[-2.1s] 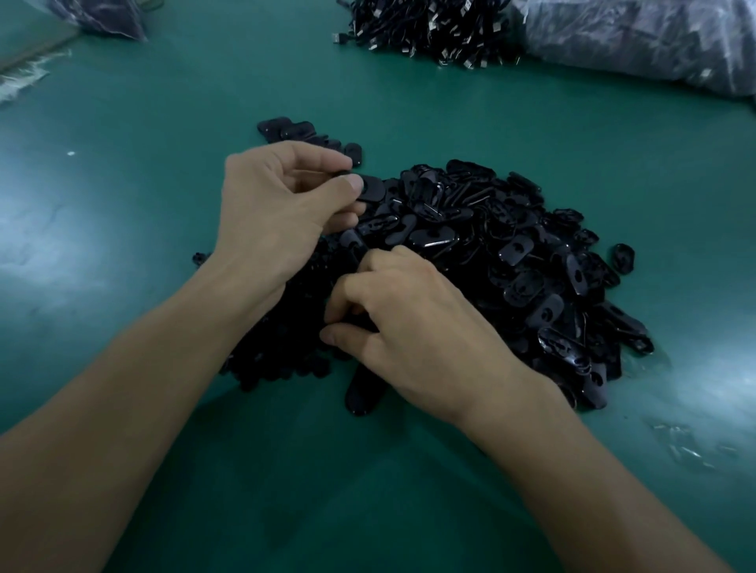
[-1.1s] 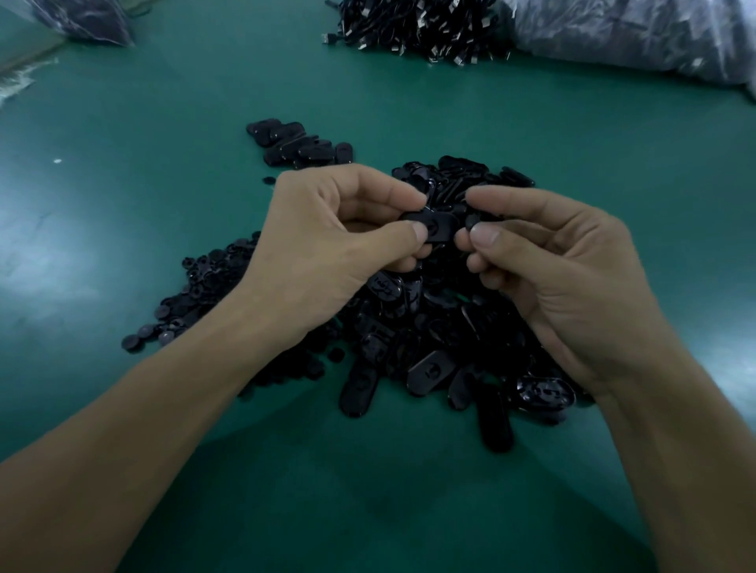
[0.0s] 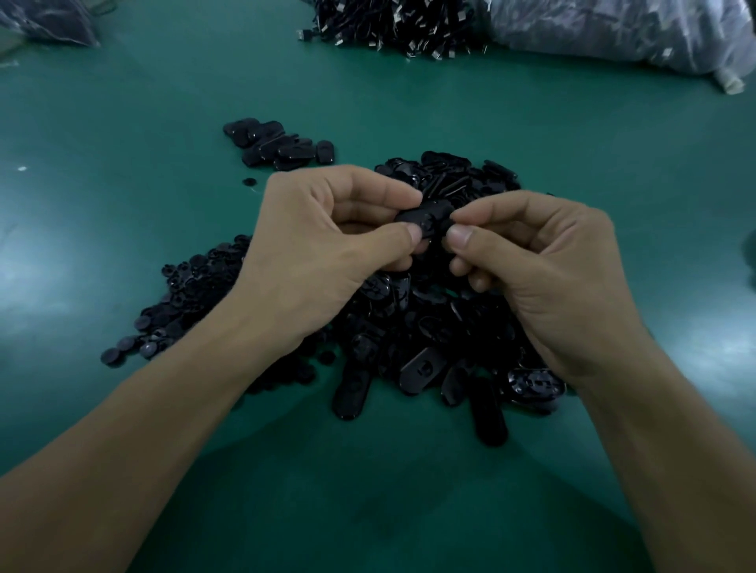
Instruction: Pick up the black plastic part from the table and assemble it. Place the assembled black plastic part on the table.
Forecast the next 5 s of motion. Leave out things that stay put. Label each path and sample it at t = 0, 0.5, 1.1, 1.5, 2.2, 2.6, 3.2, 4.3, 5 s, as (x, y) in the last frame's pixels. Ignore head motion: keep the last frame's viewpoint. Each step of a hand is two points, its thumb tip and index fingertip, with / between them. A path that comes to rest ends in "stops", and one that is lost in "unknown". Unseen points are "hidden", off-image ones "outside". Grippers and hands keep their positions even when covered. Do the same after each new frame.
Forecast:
black oval plastic shell: (425, 217) (433, 231) (418, 242) (431, 235) (431, 246) (431, 248) (433, 252) (423, 247) (288, 136)
left hand: (419, 238)/(419, 208) (429, 251)/(432, 215) (417, 253)/(427, 231) (422, 249)/(425, 226) (428, 250)/(423, 229) (432, 253)/(432, 230) (427, 255)/(431, 236) (416, 252)/(408, 238) (286, 131)/(276, 123)
right hand: (446, 235)/(456, 226) (443, 240)/(452, 229) (427, 249)/(431, 233) (419, 259)/(435, 228) (434, 255)/(436, 243) (433, 256)/(439, 244) (432, 257)/(439, 245) (439, 246)/(423, 223) (450, 254)/(448, 258)

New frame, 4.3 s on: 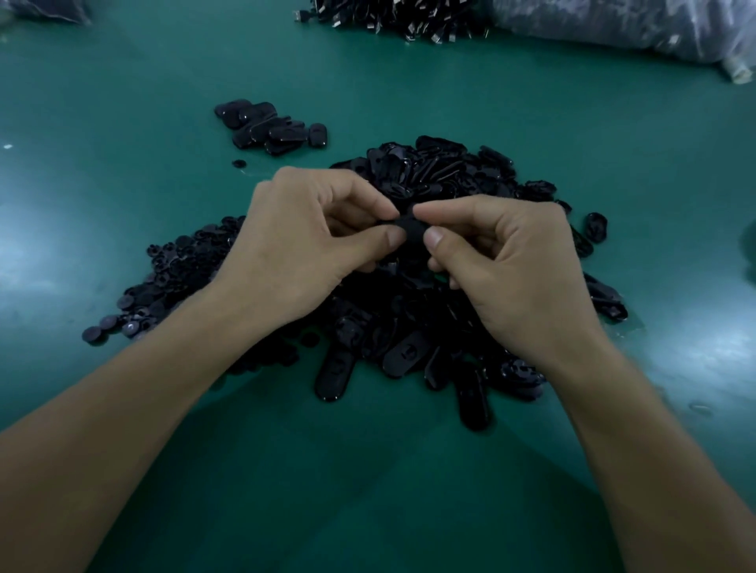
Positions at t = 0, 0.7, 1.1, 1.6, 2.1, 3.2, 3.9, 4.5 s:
black oval plastic shell: (409, 229) (277, 115) (282, 129) stops
black oval plastic shell: hidden hidden hidden (443, 228) (402, 226) (300, 153) (312, 153) (328, 166)
left hand: (403, 235)/(395, 221) (276, 112)/(266, 103) (262, 88)/(287, 89) (338, 155)/(347, 167) (390, 171)/(395, 229) (300, 153)/(290, 145) (310, 154)/(303, 142) (327, 167)/(324, 153)
right hand: (427, 230)/(411, 205) (438, 238)/(438, 243) (401, 265)/(417, 274) (460, 193)/(456, 237) (427, 206)/(422, 231) (331, 270)/(331, 268) (275, 288)/(287, 287) (351, 225)/(361, 235)

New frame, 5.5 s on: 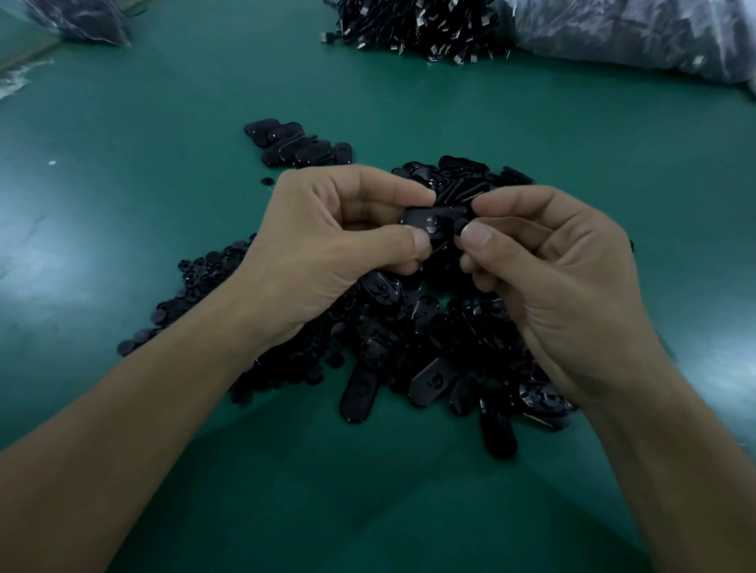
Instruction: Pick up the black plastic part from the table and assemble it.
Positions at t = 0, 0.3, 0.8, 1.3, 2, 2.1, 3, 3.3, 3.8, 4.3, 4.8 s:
black oval plastic shell: (433, 222) (436, 223) (443, 242) (437, 230) (432, 235) (435, 237) (435, 267) (430, 240) (442, 228) (442, 234) (441, 236)
left hand: (423, 245)/(430, 205) (429, 249)/(437, 209) (436, 269)/(445, 226) (422, 257)/(414, 220) (441, 262)/(433, 224) (441, 261)/(434, 228) (434, 281)/(437, 264) (433, 254)/(425, 235) (445, 242)/(440, 226) (438, 245)/(440, 227) (442, 248)/(439, 232)
right hand: (464, 235)/(478, 210) (459, 236)/(513, 225) (444, 250)/(488, 236) (450, 237)/(484, 221) (445, 244)/(490, 226) (446, 244)/(489, 229) (433, 268)/(470, 263) (436, 252)/(454, 233) (447, 242)/(451, 233) (446, 243)/(450, 236) (443, 248)/(453, 242)

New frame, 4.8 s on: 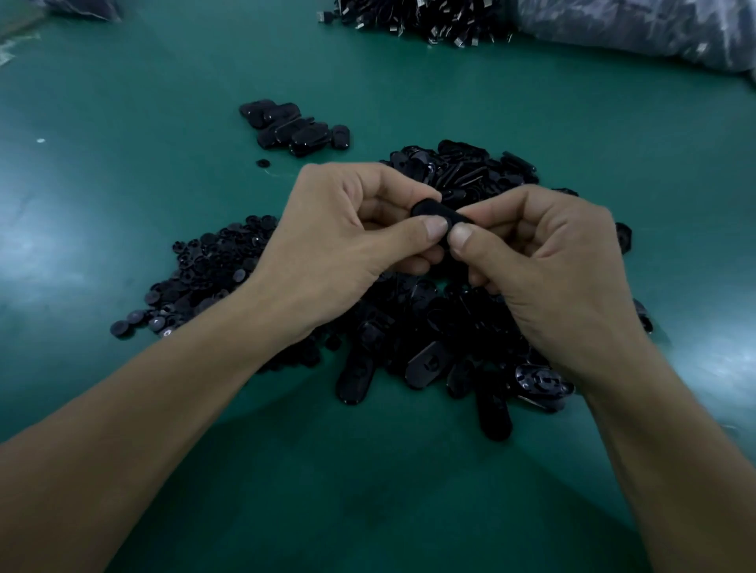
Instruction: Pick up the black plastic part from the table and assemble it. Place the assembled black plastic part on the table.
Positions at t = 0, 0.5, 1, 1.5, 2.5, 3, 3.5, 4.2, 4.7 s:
black oval plastic shell: (441, 216) (436, 222) (433, 225) (313, 114) (315, 129) (316, 140) stops
black oval plastic shell: hidden hidden hidden hidden hidden (448, 202) (443, 200) (337, 138) (342, 137)
left hand: (441, 231)/(439, 215) (436, 232)/(428, 223) (434, 230)/(420, 223) (302, 113)/(302, 112) (360, 132)/(360, 143) (445, 217)/(443, 187) (419, 209)/(436, 193) (327, 135)/(326, 133) (333, 133)/(332, 137)
right hand: (443, 231)/(453, 224) (446, 233)/(445, 222) (449, 230)/(444, 204) (443, 254)/(458, 219) (444, 244)/(460, 216) (477, 196)/(467, 201) (471, 208)/(452, 192) (304, 301)/(326, 278) (324, 265)/(315, 274)

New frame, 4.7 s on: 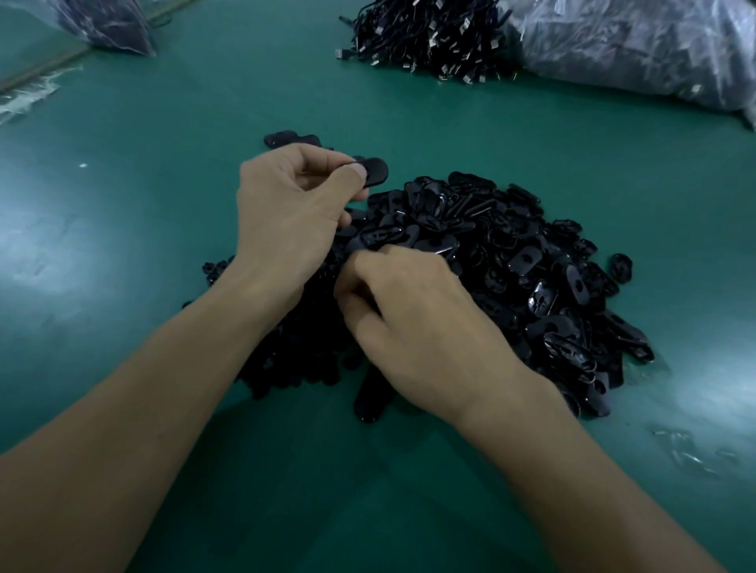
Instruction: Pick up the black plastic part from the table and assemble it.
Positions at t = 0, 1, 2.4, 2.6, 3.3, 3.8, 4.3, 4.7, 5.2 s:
black oval plastic shell: (365, 172) (451, 230) (440, 240) (439, 242) (454, 258) (454, 258) (455, 264) stops
left hand: (356, 168)/(356, 172) (450, 247)/(452, 219) (440, 245)/(457, 235) (437, 243)/(450, 240) (450, 262)/(458, 250) (451, 260)/(457, 248) (452, 268)/(457, 255) (447, 268)/(454, 257) (448, 272)/(454, 265)
right hand: (346, 289)/(337, 296) (474, 238)/(481, 229) (453, 249)/(450, 216) (447, 248)/(442, 218) (457, 265)/(464, 248) (456, 266)/(462, 248) (460, 273)/(464, 255) (456, 270)/(464, 254) (458, 270)/(462, 262)

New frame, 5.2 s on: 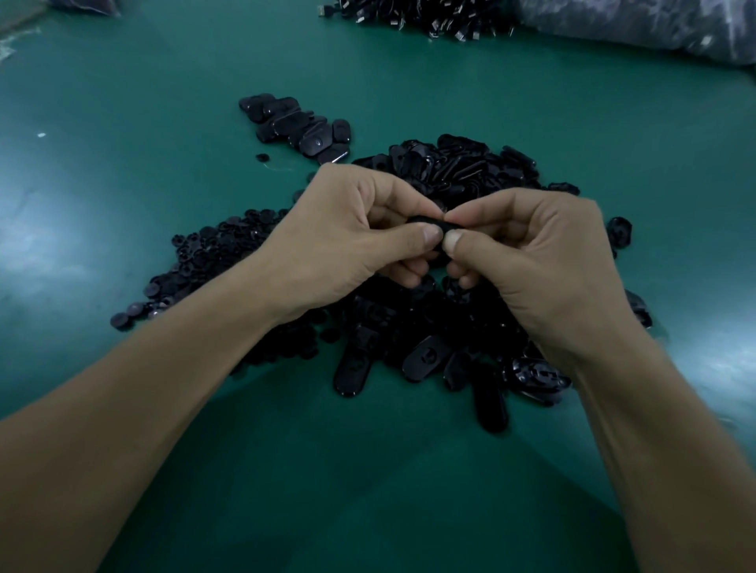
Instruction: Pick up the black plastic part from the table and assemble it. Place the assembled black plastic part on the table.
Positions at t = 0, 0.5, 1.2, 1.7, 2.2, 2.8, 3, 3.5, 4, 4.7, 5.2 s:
black oval plastic shell: (437, 230) (428, 231) (333, 117) (290, 106) (296, 111) (305, 120) (305, 120) (305, 120) (305, 120) (305, 120) hidden
black oval plastic shell: hidden hidden hidden hidden hidden hidden (466, 225) (466, 197) (448, 193) (445, 191) (337, 111)
left hand: (432, 237)/(439, 229) (430, 235)/(432, 231) (319, 116)/(322, 116) (296, 102)/(295, 129) (397, 120)/(391, 143) (387, 176)/(373, 205) (375, 165)/(379, 195) (439, 205)/(438, 206) (429, 187)/(438, 188) (428, 184)/(431, 183) (320, 107)/(331, 114)
right hand: (442, 235)/(446, 225) (437, 236)/(438, 222) (460, 219)/(459, 204) (447, 242)/(465, 208) (440, 244)/(466, 220) (467, 231)/(453, 224) (477, 214)/(462, 194) (470, 200)/(474, 174) (456, 204)/(463, 188) (462, 202)/(466, 186) (333, 261)/(340, 256)

